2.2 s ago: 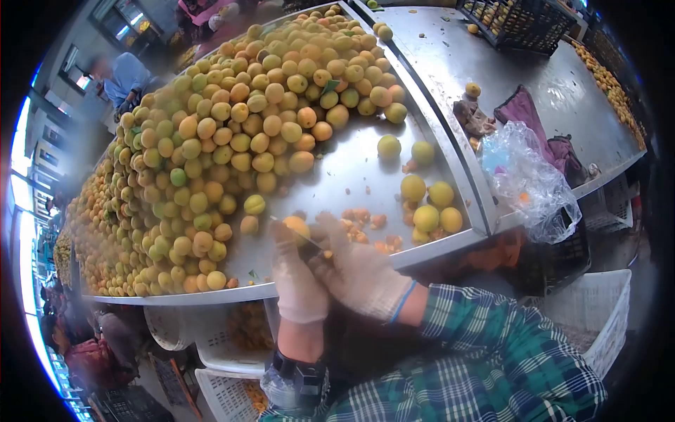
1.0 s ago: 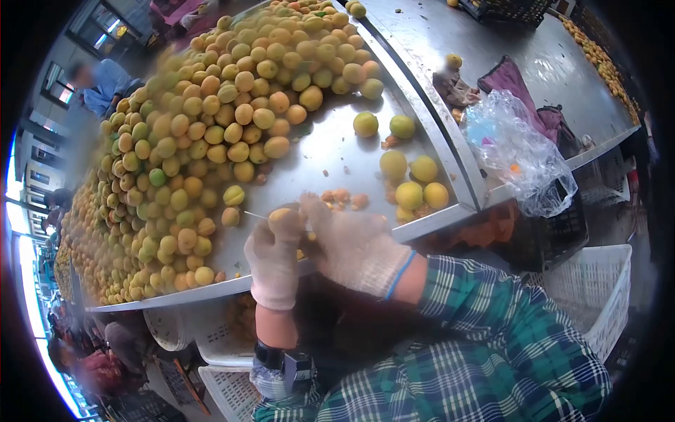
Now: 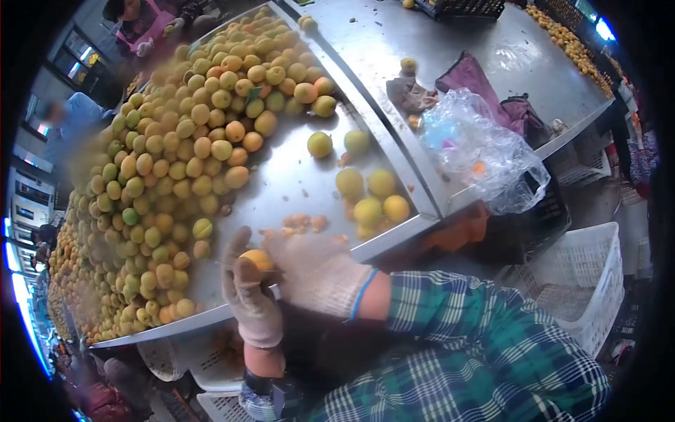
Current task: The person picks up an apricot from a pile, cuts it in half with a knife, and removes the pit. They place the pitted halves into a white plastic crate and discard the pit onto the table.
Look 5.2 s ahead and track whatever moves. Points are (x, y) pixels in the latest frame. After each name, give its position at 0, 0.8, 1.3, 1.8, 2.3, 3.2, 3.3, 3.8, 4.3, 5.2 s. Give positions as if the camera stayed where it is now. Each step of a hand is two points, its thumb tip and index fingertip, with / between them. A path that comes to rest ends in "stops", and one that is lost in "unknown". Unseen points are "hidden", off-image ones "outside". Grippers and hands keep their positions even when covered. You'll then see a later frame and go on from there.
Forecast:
red-handled curved knife with scoop: (272, 272) (260, 267) (261, 263) (265, 252) (272, 255) (275, 226) (262, 241) (285, 217) (345, 184) (332, 171)
orange apricot: (255, 264) (261, 264) (268, 265) (279, 257) (265, 262) (258, 266) (262, 275) (287, 276) (292, 270) (319, 285)
left hand: (237, 264)/(251, 236) (283, 262)/(259, 245) (282, 260)/(267, 248) (271, 262)/(273, 254) (246, 257)/(262, 255) (257, 256)/(257, 241) (265, 258)/(267, 250) (273, 254)/(292, 250) (275, 252)/(292, 239) (303, 259)/(309, 252)
right hand: (279, 280)/(279, 258) (281, 274)/(279, 257) (278, 278)/(276, 269) (283, 281)/(282, 266) (268, 268)/(277, 249) (264, 254)/(270, 264) (266, 262)/(273, 268) (270, 237)/(284, 237) (334, 146)/(322, 160) (295, 186)/(292, 173)

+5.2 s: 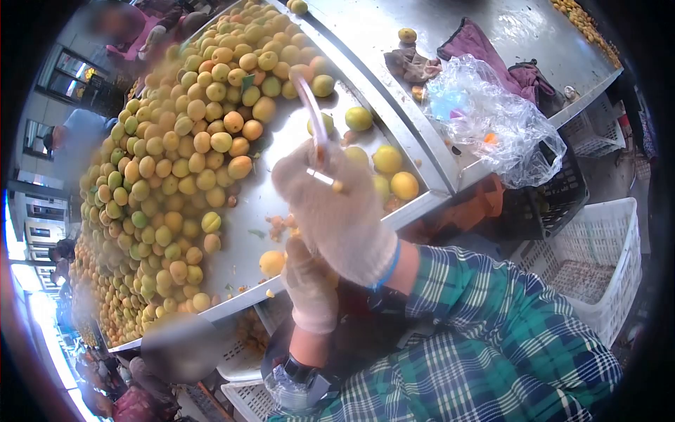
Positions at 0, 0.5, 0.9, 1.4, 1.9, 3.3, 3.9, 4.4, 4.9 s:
red-handled curved knife with scoop: (321, 153) (336, 175) (349, 155) (352, 156) (340, 124) (252, 228) (270, 239) (263, 250) (258, 258)
orange apricot: (325, 272) (312, 269) (284, 260) hidden hidden hidden hidden hidden hidden
yellow apricot: hidden hidden hidden hidden hidden (252, 254) (263, 262) (244, 265) (232, 258)
left hand: (305, 247)/(314, 238) (263, 243)/(311, 243) (236, 233)/(288, 226) (200, 294)/(188, 276) (273, 262)/(252, 241) (223, 250)/(250, 234) (240, 255)/(266, 246) (221, 254)/(241, 240) (195, 263)/(231, 239)
right hand: (281, 173)/(279, 160) (326, 132)/(323, 157) (342, 113)/(338, 138) (335, 113)/(337, 134) (311, 126)/(308, 124) (265, 255)/(258, 209) (283, 267)/(276, 226) (277, 292)/(261, 257) (261, 278)/(268, 225)

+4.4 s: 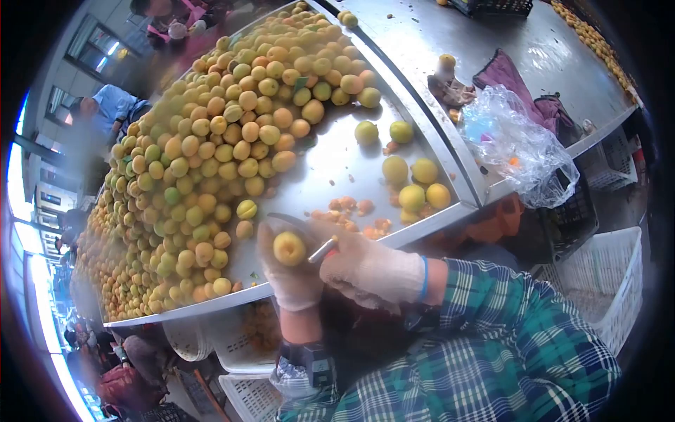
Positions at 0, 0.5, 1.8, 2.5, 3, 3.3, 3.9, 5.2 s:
red-handled curved knife with scoop: (314, 234) (307, 241) (299, 247) (300, 235) (314, 241) (313, 241) (311, 241) (347, 201)
yellow apricot: (289, 248) (282, 238) (283, 237) (302, 234) (305, 242) (307, 245) (306, 241) (295, 226)
left hand: (269, 234)/(288, 225) (245, 237)/(283, 221) (249, 236)/(281, 221) (296, 223)/(306, 221) (304, 230)/(312, 228) (326, 237)/(316, 233) (324, 234)/(314, 225) (287, 229)/(282, 213)
right hand: (325, 273)/(308, 242) (309, 260)/(319, 214) (305, 264)/(306, 221) (325, 259)/(322, 221) (328, 253)/(324, 226) (336, 252)/(325, 228) (329, 252)/(326, 229) (324, 204)/(322, 225)

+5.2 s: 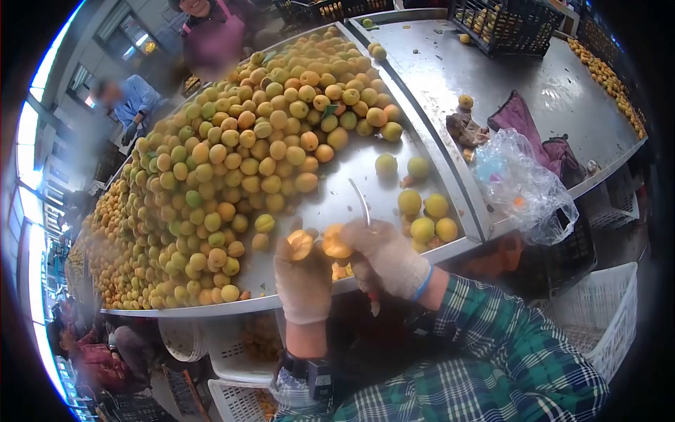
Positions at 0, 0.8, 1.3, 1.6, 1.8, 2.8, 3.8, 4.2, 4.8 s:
red-handled curved knife with scoop: (368, 227) (339, 267) (342, 253) (334, 260) (337, 258) (402, 218) (476, 139) (463, 145) (319, 279)
yellow apricot: (317, 244) (317, 257) (324, 256) (317, 261) (317, 259) (326, 252) (327, 260) (324, 258) (306, 265)
left hand: (310, 246)/(305, 231) (293, 246)/(313, 230) (301, 246)/(326, 231) (294, 249)/(316, 235) (294, 246)/(314, 235) (289, 231)/(325, 223) (282, 235)/(334, 241) (274, 237)/(331, 238) (265, 249)/(326, 243)
right hand: (347, 227)/(343, 246) (323, 273)/(324, 255) (334, 263)/(339, 248) (330, 271)/(334, 255) (328, 267)/(330, 243) (403, 175)/(388, 180) (518, 122)/(474, 78) (485, 121)/(450, 91) (313, 287)/(292, 253)

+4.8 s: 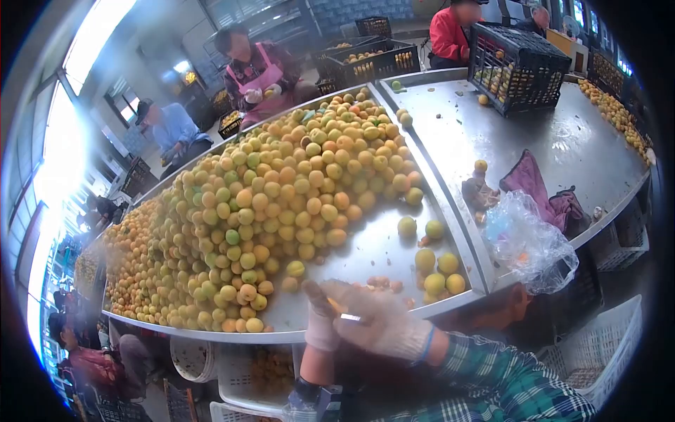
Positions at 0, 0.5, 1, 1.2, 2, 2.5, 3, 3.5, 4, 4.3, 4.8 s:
red-handled curved knife with scoop: (346, 314) (395, 269) (415, 273) (424, 256) (433, 257) (435, 254) (426, 266) (459, 242) (471, 242) (478, 241) (464, 235)
yellow apricot: (334, 305) (341, 304) (358, 306) (364, 306) (384, 312) (392, 319) (401, 335) (350, 303) (217, 358) hidden hidden
left hand: (303, 288)/(352, 289) (298, 283)/(353, 295) (334, 281)/(363, 285) (348, 285)/(368, 286) (361, 288)/(387, 292) (370, 296)/(388, 295) (377, 298)/(389, 287) (331, 279)/(348, 277) (217, 346)/(210, 340) (261, 322)/(260, 318) (296, 287)/(289, 281)
right hand: (341, 321)/(327, 293) (371, 280)/(366, 265) (416, 232)/(404, 240) (434, 220)/(419, 232) (438, 223)/(425, 235) (434, 231)/(425, 236) (430, 235)/(427, 253) (464, 212)/(462, 224) (482, 221)/(477, 233) (487, 211)/(485, 228) (468, 211)/(460, 212)

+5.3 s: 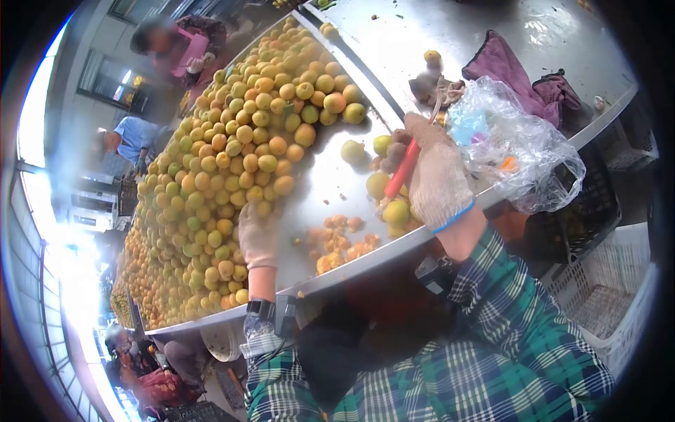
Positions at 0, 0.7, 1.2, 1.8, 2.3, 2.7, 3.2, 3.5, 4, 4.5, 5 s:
red-handled curved knife with scoop: (413, 150) (361, 159) (291, 235) (274, 256) (287, 256) (285, 263) (287, 276) (288, 276) (286, 257) (296, 260) (302, 276)
green-yellow apricot with orange blush: (264, 209) (295, 215) (285, 255) (282, 266) (286, 270) (280, 271) (279, 271) (276, 274) (264, 260) (276, 259) (269, 269)
left hand: (274, 213)/(255, 201) (295, 211)/(295, 205) (261, 246)/(287, 238) (254, 254)/(287, 247) (262, 259)/(280, 254) (261, 256)/(282, 251) (253, 255)/(283, 257) (245, 261)/(277, 261) (253, 262)/(276, 243) (254, 259)/(280, 245) (246, 269)/(285, 252)
right hand: (408, 123)/(402, 127) (347, 143)/(346, 144) (300, 254)/(294, 239) (300, 276)/(283, 240) (306, 277)/(296, 245) (293, 298)/(294, 275) (300, 288)/(293, 243) (298, 289)/(294, 247) (294, 278)/(294, 237) (299, 276)/(296, 234) (304, 285)/(296, 241)

